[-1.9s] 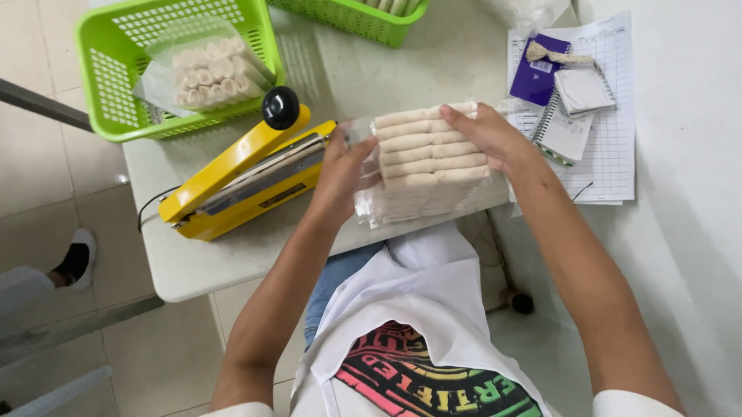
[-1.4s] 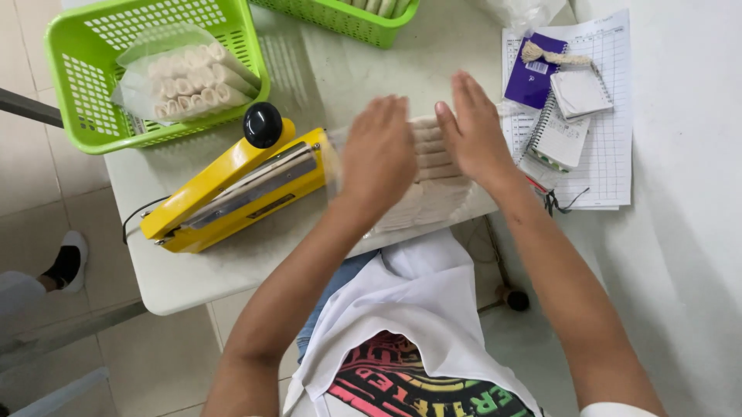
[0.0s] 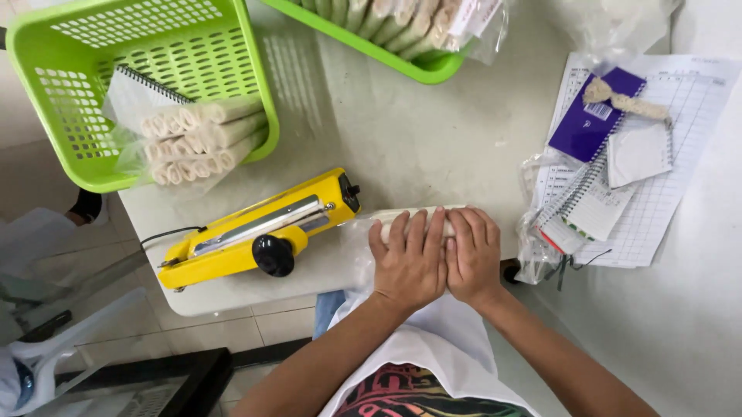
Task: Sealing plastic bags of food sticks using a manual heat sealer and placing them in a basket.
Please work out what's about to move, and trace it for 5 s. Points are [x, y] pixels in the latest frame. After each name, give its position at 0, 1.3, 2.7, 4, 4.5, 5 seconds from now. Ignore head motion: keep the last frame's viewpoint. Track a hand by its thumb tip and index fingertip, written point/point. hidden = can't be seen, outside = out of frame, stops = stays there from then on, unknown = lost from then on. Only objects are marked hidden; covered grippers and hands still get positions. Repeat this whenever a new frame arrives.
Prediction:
clear bag of food sticks: [424, 222] [444, 263] [420, 262] [275, 319] [278, 320] [321, 340]
left hand: [441, 248]/[443, 209] [435, 239]/[423, 209] [375, 303]/[381, 296] [259, 343]/[251, 320] [246, 320]/[251, 325] [291, 387]/[292, 313]
right hand: [448, 239]/[446, 213] [432, 204]/[440, 206] [369, 228]/[376, 222] [306, 313]/[304, 297] [300, 306]/[302, 302] [351, 295]/[349, 296]

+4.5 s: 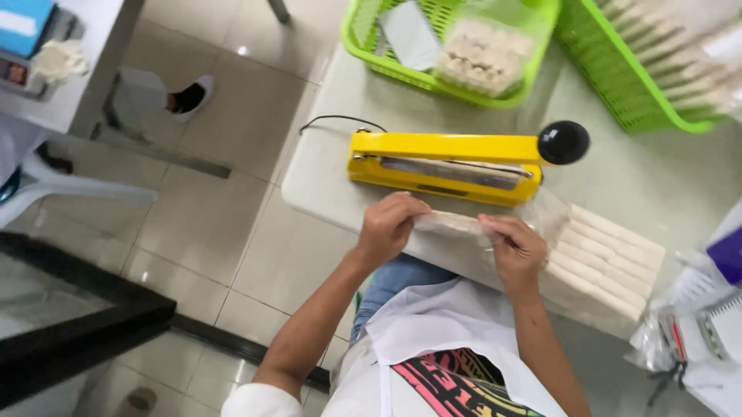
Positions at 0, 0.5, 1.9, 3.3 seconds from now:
clear bag of food sticks: [450, 226] [488, 264] [441, 210] [446, 232]
yellow heat sealer: [446, 166] [446, 166] [431, 166] [441, 157]
left hand: [419, 209]/[431, 212] [452, 283]/[467, 228] [435, 213]/[418, 183] [428, 249]/[444, 214]
right hand: [481, 224]/[482, 224] [546, 237]/[546, 236] [524, 145]/[531, 162] [476, 242]/[476, 237]

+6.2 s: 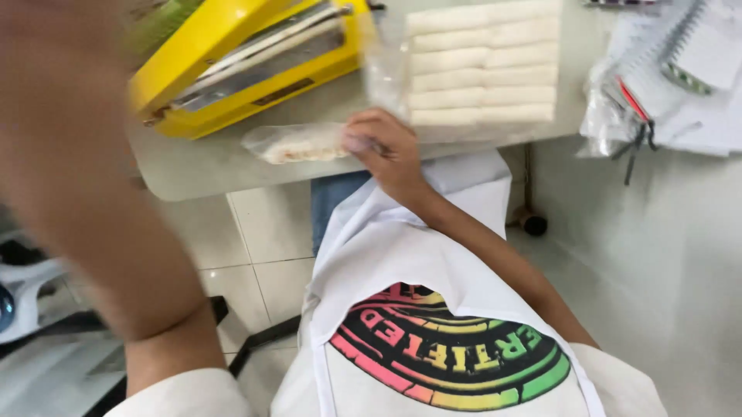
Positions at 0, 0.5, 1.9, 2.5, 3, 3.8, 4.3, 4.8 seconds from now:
clear bag of food sticks: [301, 144] [336, 160] [325, 148] [323, 148] [323, 144] [329, 145] [339, 144] [328, 144]
bunch of white paper labels: hidden outside [171, 14] [177, 44] outside [32, 47] [155, 155] [178, 154]
left hand: [148, 7]/outside [84, 38]/outside outside [176, 81]/[171, 28] [173, 11]/outside [46, 55]/[30, 57] [145, 155]/[147, 156] [156, 156]/[157, 161]
right hand: [345, 139]/[344, 134] [375, 157]/[373, 154] [360, 143]/[360, 143] [356, 143]/[355, 141] [358, 139]/[356, 138] [365, 140]/[365, 136] [375, 137]/[376, 131] [363, 137]/[366, 135]

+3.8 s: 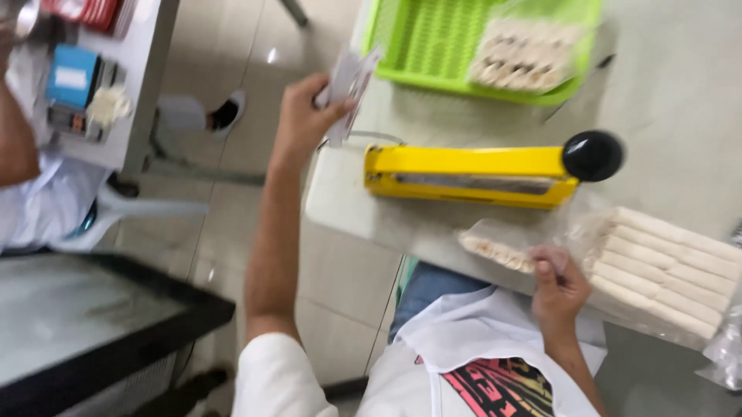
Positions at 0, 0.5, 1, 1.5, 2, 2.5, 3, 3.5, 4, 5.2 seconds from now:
clear bag of food sticks: [501, 248] [505, 248] [501, 246] [501, 248] [503, 244] [494, 251] [509, 260] [525, 268] [515, 263] [479, 243]
bunch of white paper labels: [349, 93] [328, 177] [346, 185] [352, 195] stops
printed white paper label: hidden hidden hidden hidden hidden [322, 184] hidden hidden hidden [482, 185]
left hand: [358, 102]/[342, 97] [327, 175]/[321, 175] [337, 182]/[326, 182] [346, 176]/[351, 162] [348, 173]/[348, 167] [348, 175]/[348, 177] [504, 252]/[504, 256] [534, 266]/[518, 264] [494, 258]/[501, 258] [470, 220]/[470, 218]
right hand: [544, 262]/[535, 255] [548, 262]/[542, 255] [543, 259]/[536, 255] [543, 261]/[537, 255] [543, 258]/[537, 253] [540, 269]/[531, 260] [540, 272]/[526, 261] [557, 275]/[527, 259] [563, 277]/[531, 262] [536, 173]/[540, 174]

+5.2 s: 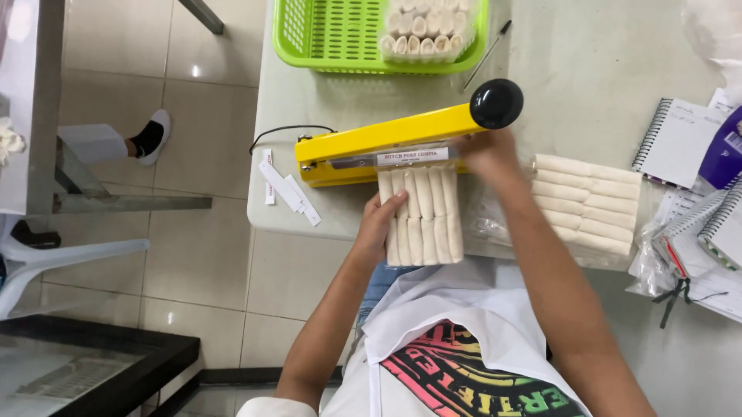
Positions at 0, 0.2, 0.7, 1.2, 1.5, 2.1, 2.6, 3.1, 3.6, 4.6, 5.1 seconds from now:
clear bag of food sticks: [421, 212] [417, 207] [413, 209] [412, 205] [409, 196] [306, 13] [324, 13] outside outside stops
green plastic basket: [380, 32] [380, 32] [380, 32] [380, 32] [380, 32] [380, 32] outside [385, 8] stops
printed white paper label: [413, 155] [408, 150] [404, 156] [403, 154] [402, 144] outside outside outside outside stops
left hand: [406, 189]/[408, 189] [399, 189]/[402, 183] [399, 192]/[401, 184] [396, 190]/[400, 184] [399, 183]/[396, 174] [291, 28]/outside [302, 5]/outside outside outside [346, 77]/[354, 58] [347, 73]/[346, 65]
right hand: [459, 136]/[463, 136] [558, 27]/[526, 38] [477, 110]/[485, 120] [476, 106]/[487, 116] [463, 92]/[482, 109] [501, 33]/[512, 46] [461, 35]/[464, 41] [585, 89]/[573, 73] [739, 253]/[706, 245] [727, 292]/[700, 280] [730, 303]/[711, 292]

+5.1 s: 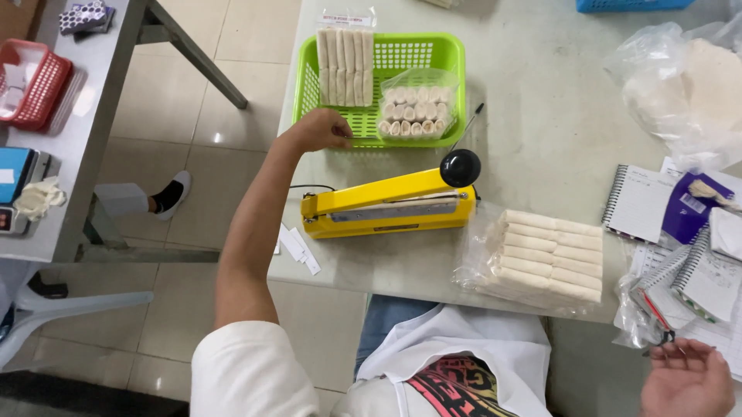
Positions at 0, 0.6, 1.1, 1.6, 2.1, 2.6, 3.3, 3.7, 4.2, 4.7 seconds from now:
clear bag of food sticks: [548, 255] [548, 255] [548, 255] [548, 255] [552, 257] [541, 251] [541, 276] [456, 286] [427, 297] [422, 264]
printed white paper label: hidden [254, 204] [281, 226] [288, 246] stops
left hand: [351, 147]/[350, 141] [265, 208]/[264, 209] [280, 235]/[285, 234] [309, 251]/[306, 272] [560, 235]/[556, 206] [540, 250]/[538, 212] [490, 323]/[466, 276] [462, 312]/[455, 268] [415, 331]/[416, 263] [417, 271]/[412, 255]
right hand: [713, 357]/[695, 346] [677, 315]/[667, 298] [680, 307]/[669, 303] [665, 301]/[655, 298] [561, 233]/[569, 205] [547, 240]/[559, 209] [536, 229]/[541, 231] [507, 272]/[508, 271] [453, 296]/[454, 281] [445, 211]/[449, 211]

